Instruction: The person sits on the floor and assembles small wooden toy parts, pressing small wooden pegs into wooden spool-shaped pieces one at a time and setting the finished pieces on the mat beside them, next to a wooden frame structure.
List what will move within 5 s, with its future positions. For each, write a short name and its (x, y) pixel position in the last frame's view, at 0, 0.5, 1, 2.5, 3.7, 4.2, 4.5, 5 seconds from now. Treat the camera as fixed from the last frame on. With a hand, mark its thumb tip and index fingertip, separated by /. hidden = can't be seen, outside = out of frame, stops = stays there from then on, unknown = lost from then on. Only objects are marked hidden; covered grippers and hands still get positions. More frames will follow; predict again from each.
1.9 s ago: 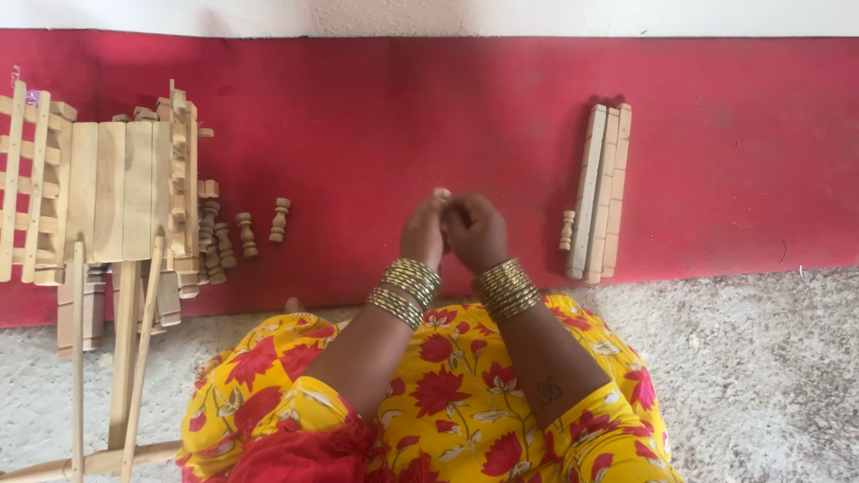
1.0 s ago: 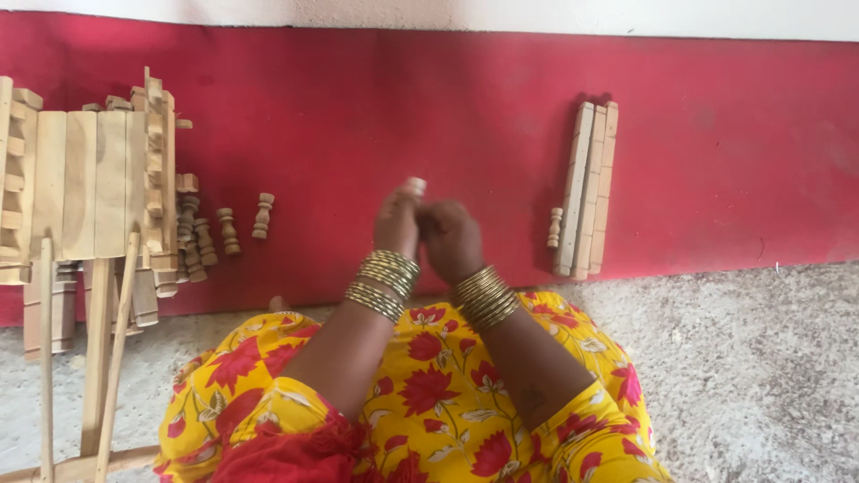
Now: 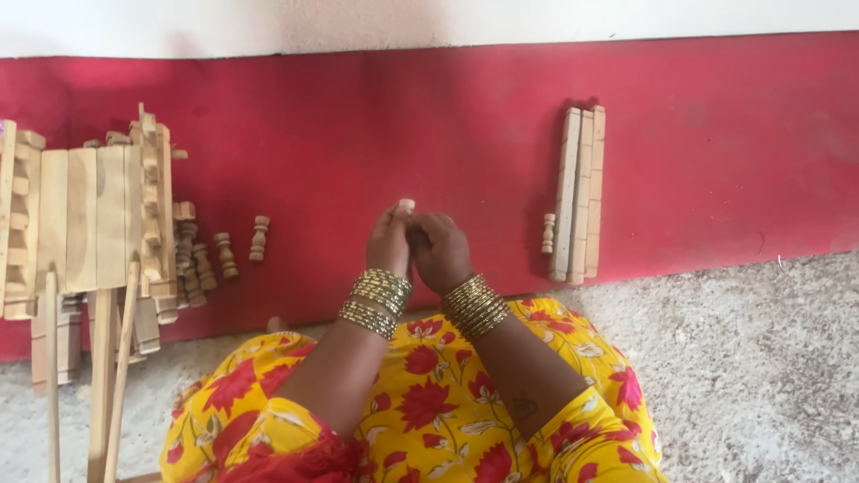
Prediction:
small turned wooden spindle: (405, 212) (415, 214) (427, 226) (405, 225) (416, 221) stops
left hand: (403, 205)/(415, 206) (409, 216)/(418, 215) (419, 216)/(434, 226) (390, 220)/(405, 225) (403, 211)/(420, 219) (411, 212)/(428, 222) (417, 210)/(432, 228) (411, 205)/(427, 216)
right hand: (414, 228)/(412, 226) (424, 221)/(422, 217) (439, 217)/(435, 218) (405, 243)/(401, 243) (424, 222)/(422, 219) (428, 213)/(428, 214) (436, 215)/(433, 215) (445, 205)/(446, 206)

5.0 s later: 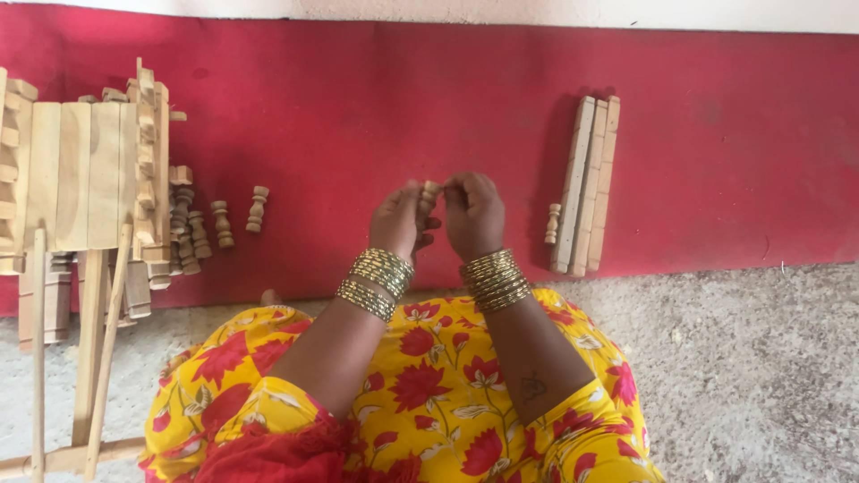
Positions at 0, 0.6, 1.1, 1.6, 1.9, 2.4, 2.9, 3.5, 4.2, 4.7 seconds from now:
small turned wooden spindle: (427, 201) (432, 198) (406, 189) (394, 194) (426, 196) (546, 196) (553, 193) (561, 188) stops
left hand: (415, 184)/(431, 196) (422, 183)/(439, 202) (402, 180)/(413, 184) (383, 180)/(402, 185) (425, 190)/(442, 197) (548, 179)/(550, 174) (568, 175)/(578, 173) (446, 162)/(457, 170) (306, 173)/(291, 197) (267, 196)/(255, 186)
right hand: (451, 186)/(451, 187) (447, 190)/(448, 189) (414, 214)/(407, 206) (406, 212)/(401, 215) (442, 205)/(437, 197) (608, 150)/(613, 149) (590, 170)/(589, 168) (453, 184)/(457, 182) (303, 229)/(305, 226) (314, 236)/(315, 242)

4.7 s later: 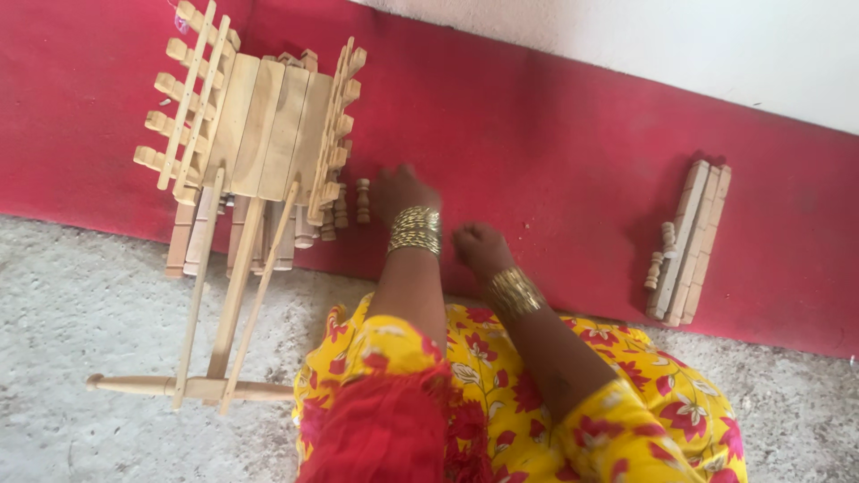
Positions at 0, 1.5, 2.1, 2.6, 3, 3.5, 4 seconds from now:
small turned wooden spindle: hidden (533, 238) (524, 235) (540, 218) (548, 221) (569, 226) (564, 221)
left hand: (425, 186)/(410, 174) (539, 235)/(545, 248) (530, 232)/(538, 239) (550, 214)/(557, 220) (546, 212)/(558, 230) (573, 219)/(577, 241) (574, 225)/(565, 210)
right hand: (455, 232)/(451, 238) (548, 281)/(545, 273) (550, 278)/(545, 269) (565, 253)/(559, 244) (573, 233)/(573, 228) (596, 227)/(594, 223) (582, 232)/(574, 224)

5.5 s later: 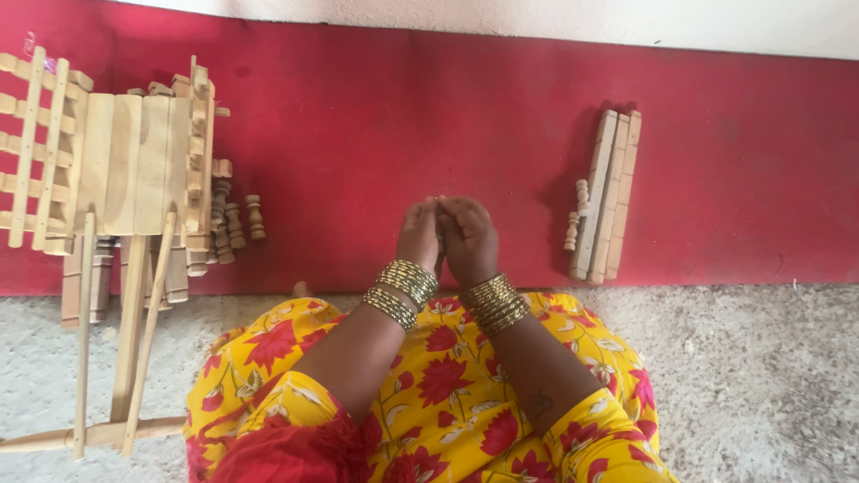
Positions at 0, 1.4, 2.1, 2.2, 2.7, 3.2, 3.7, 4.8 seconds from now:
small turned wooden spindle: (439, 205) (417, 201) (419, 206) (421, 207) (407, 203) (423, 199) (432, 207) (438, 208)
left hand: (432, 198)/(444, 207) (410, 179)/(427, 187) (404, 182)/(425, 199) (404, 185)/(426, 201) (389, 183)/(410, 188) (423, 185)/(434, 205) (424, 185)/(437, 196) (431, 190)/(444, 195)
right hand: (447, 214)/(445, 205) (430, 235)/(431, 229) (429, 232)/(430, 227) (434, 229)/(434, 225) (424, 240)/(421, 224) (442, 225)/(437, 218) (445, 222)/(446, 214) (453, 215)/(452, 212)

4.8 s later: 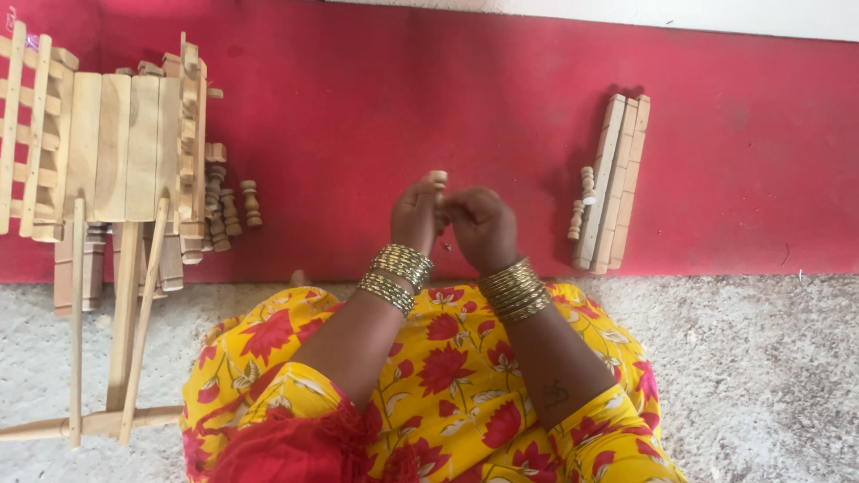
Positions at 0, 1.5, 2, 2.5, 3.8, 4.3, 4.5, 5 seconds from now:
small turned wooden spindle: (439, 196) (451, 213) (448, 212) (429, 195) (444, 201) (560, 228) (568, 219) (566, 225)
left hand: (432, 177)/(446, 182) (447, 185)/(461, 199) (445, 181)/(454, 202) (415, 180)/(435, 183) (441, 194)/(447, 209) (560, 253)/(564, 230) (588, 236)/(596, 216) (553, 242)/(558, 235)
right hand: (455, 203)/(454, 200) (466, 193)/(465, 193) (461, 197)/(458, 195) (440, 219)/(433, 211) (458, 215)/(449, 218) (562, 238)/(564, 236) (573, 228)/(571, 229) (549, 218)/(547, 212)

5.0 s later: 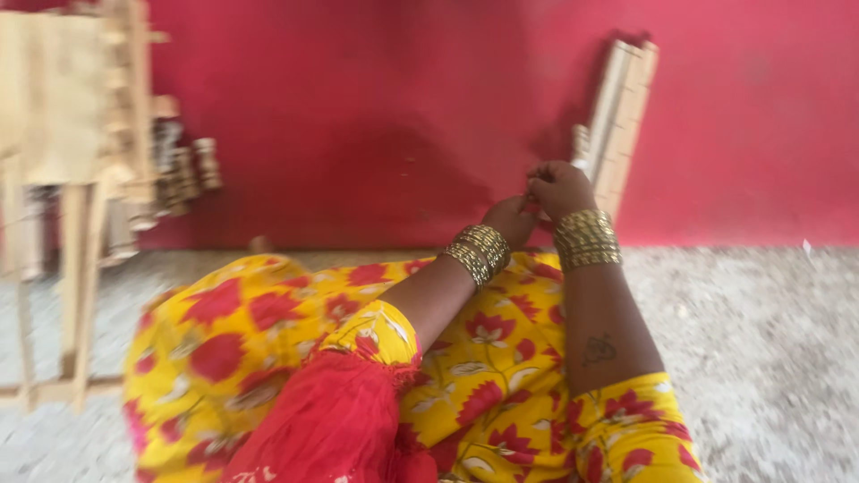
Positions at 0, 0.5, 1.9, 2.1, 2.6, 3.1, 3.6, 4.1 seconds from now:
small turned wooden spindle: (208, 164) (208, 164) (327, 152) (328, 153) (405, 209) (419, 178) (421, 175) (418, 182)
left hand: (533, 209)/(541, 201) (246, 172)/(238, 160) (309, 146)/(340, 145) (308, 154)/(338, 149) (386, 205)/(411, 196) (409, 171)/(421, 188) (411, 167)/(434, 177) (405, 165)/(429, 168)
right hand: (531, 182)/(530, 176) (324, 200)/(317, 195) (317, 166)/(314, 153) (326, 182)/(321, 172) (405, 224)/(398, 217) (430, 172)/(426, 163) (429, 176)/(430, 174) (435, 177)/(435, 173)

